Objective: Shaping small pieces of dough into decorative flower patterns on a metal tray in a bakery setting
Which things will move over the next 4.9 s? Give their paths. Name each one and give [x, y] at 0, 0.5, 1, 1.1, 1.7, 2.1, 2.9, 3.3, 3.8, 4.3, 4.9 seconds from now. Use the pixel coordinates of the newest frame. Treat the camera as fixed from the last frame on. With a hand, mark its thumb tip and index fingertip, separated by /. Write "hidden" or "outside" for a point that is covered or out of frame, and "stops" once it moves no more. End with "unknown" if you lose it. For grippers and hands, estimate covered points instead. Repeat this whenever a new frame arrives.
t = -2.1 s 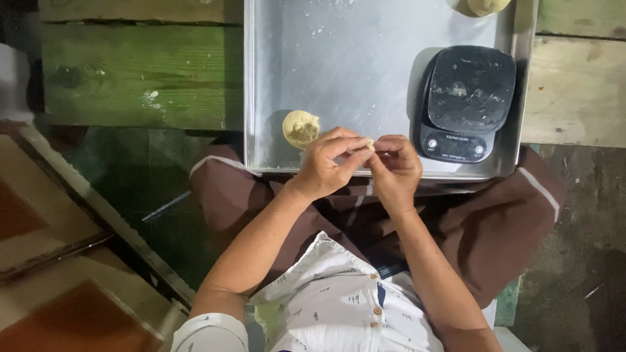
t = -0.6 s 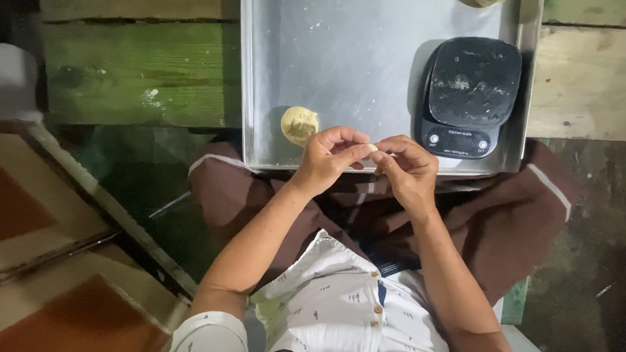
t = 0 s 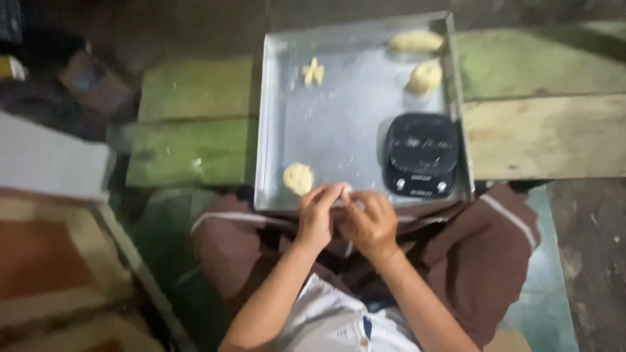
small piece of pale dough: [347, 190] [351, 166] [362, 147] [363, 147] [363, 155] [361, 156] [362, 150] [362, 150] [359, 157] [363, 154] [363, 151]
left hand: [346, 184]/[344, 185] [349, 153]/[347, 155] [357, 139]/[359, 141] [357, 139]/[359, 139] [357, 151]/[357, 139] [358, 149]/[359, 145] [359, 150]/[358, 149] [358, 147]/[358, 149] [357, 153]/[367, 158] [359, 152]/[359, 152] [360, 148]/[361, 151]
right hand: [346, 202]/[344, 202] [357, 169]/[357, 159] [365, 152]/[365, 143] [369, 152]/[369, 145] [371, 157]/[366, 162] [369, 156]/[363, 167] [362, 157]/[365, 148] [363, 155]/[367, 147] [360, 162]/[362, 155] [360, 159]/[366, 147] [360, 157]/[365, 146]

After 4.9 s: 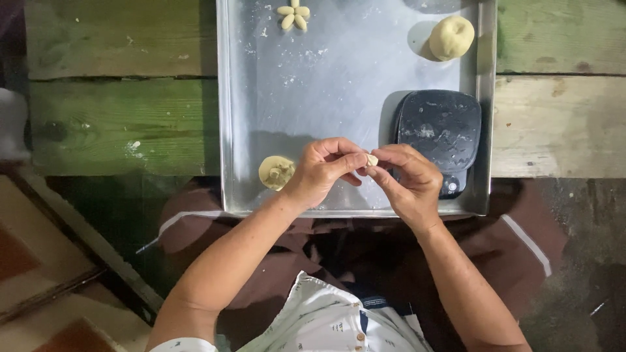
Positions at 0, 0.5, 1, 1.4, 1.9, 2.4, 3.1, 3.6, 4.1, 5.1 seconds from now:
small piece of pale dough: [372, 159] [370, 156] [372, 158] [370, 160] [368, 174] [369, 162] [370, 157] [371, 159] [366, 153] [368, 154]
right hand: [367, 169]/[375, 154] [367, 159]/[371, 155] [375, 161]/[377, 154] [371, 166]/[376, 159] [371, 179]/[377, 170] [373, 165]/[375, 155] [368, 163]/[377, 153] [373, 161]/[373, 155] [372, 159]/[371, 147] [366, 158]/[376, 159]

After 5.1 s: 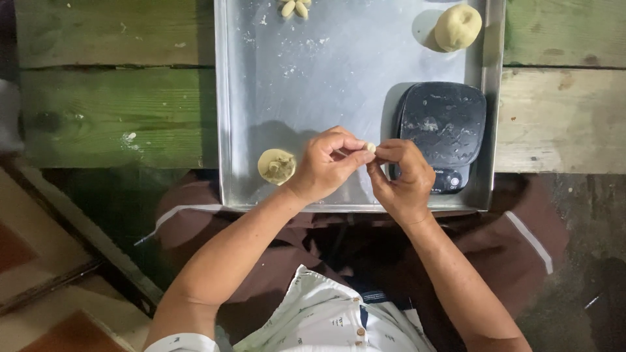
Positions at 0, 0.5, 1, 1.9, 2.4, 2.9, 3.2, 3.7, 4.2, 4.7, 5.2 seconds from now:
right hand: [368, 152]/[378, 153] [375, 152]/[371, 153] [379, 152]/[381, 139] [373, 157]/[376, 152] [379, 155]/[370, 151] [372, 161]/[375, 149] [374, 156]/[376, 149] [382, 154]/[367, 154] [372, 161]/[374, 150] [378, 153]/[375, 158] [379, 156]/[378, 156]

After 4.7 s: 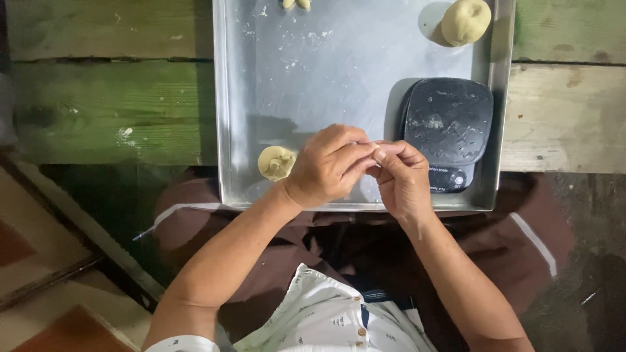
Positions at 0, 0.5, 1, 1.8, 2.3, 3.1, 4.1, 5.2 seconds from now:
small piece of pale dough: [376, 146] [375, 152] [373, 159] [372, 168] stops
left hand: [374, 156]/[372, 150] [372, 154]/[377, 144] [376, 160]/[376, 152] [381, 168]/[383, 159] stops
right hand: [381, 151]/[378, 157] [382, 154]/[381, 155] [385, 158]/[360, 161] [374, 169]/[359, 161] [369, 172]/[364, 166] [373, 167]/[364, 162] [367, 171]/[362, 163] [366, 167]/[367, 165]

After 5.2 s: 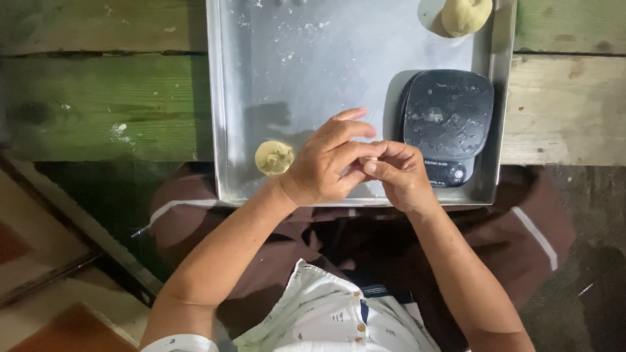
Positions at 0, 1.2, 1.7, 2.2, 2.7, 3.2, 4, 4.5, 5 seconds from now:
left hand: [378, 162]/[381, 150] [376, 163]/[381, 150] [371, 164]/[367, 155] [369, 161]/[369, 159] [362, 163]/[369, 160] [373, 163]/[384, 154] [371, 163]/[375, 156] stops

